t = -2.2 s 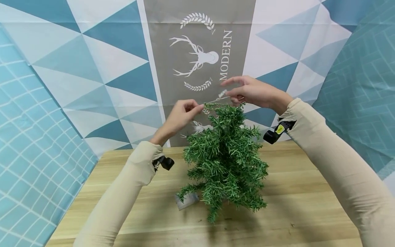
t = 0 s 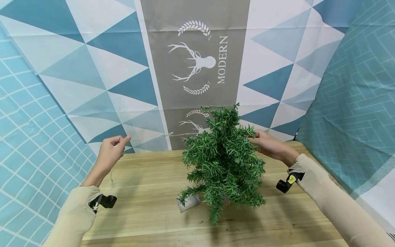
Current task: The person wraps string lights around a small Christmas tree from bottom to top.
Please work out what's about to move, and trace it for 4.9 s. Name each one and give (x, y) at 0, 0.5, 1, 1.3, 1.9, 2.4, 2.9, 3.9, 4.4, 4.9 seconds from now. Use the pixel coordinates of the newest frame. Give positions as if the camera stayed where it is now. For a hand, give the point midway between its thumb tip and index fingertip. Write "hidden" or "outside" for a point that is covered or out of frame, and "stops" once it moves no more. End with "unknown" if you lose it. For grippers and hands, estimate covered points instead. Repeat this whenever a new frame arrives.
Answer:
string lights with white ornaments: (173, 134) (170, 130) (153, 153) (156, 159) (150, 171) (201, 203) (208, 209) (238, 181) (239, 170) (238, 168)
left hand: (120, 144) (109, 139) (92, 161) (100, 170) (141, 176) (192, 205) (197, 206) (207, 184) (199, 177) (192, 167)
right hand: (250, 140) (244, 131) (244, 137) (256, 134) (257, 165) (195, 212) (206, 218) (276, 182) (294, 171) (295, 157)

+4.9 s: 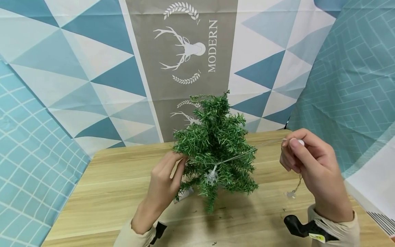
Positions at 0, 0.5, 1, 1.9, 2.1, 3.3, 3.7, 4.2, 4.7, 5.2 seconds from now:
string lights with white ornaments: (230, 159) (234, 157) (232, 155) (230, 149) (231, 147) (233, 136) (229, 132) (211, 125) (208, 122) (212, 126)
left hand: (183, 160) (188, 163) (189, 166) (189, 162) (186, 162) (155, 128) (165, 104) (182, 108) (180, 110) (187, 112)
right hand: (287, 147) (291, 140) (290, 131) (260, 116) (250, 114) (225, 100) (212, 87) (198, 95) (209, 99) (231, 112)

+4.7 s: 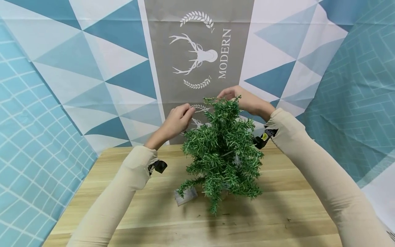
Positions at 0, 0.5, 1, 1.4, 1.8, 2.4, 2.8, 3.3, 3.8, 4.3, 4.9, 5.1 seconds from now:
string lights with white ornaments: (216, 127) (220, 131) (215, 131) (200, 130) (191, 137) (186, 153) (194, 159) (206, 174) (210, 169) (214, 167) (226, 150) (227, 143)
left hand: (190, 114) (196, 116) (182, 120) (163, 126) (157, 133) (161, 142) (183, 155) (202, 167) (206, 167) (205, 165) (202, 161) (202, 162)
right hand: (219, 105) (240, 118) (239, 123) (235, 120) (241, 121) (271, 128) (215, 176) (200, 187) (205, 183) (220, 174) (242, 152) (244, 139)

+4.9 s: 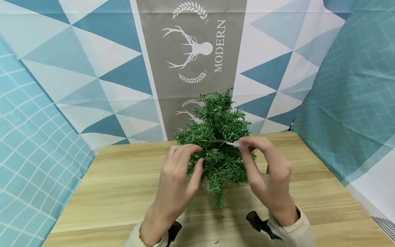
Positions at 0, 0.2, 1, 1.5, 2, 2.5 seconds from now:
string lights with white ornaments: (222, 143) (223, 137) (222, 124) (218, 119) (219, 115) (217, 113)
left hand: (199, 156) (198, 157) (199, 159) (200, 160) (190, 149) (210, 103)
right hand: (239, 145) (241, 131) (233, 98) (228, 92) (219, 78) (210, 82)

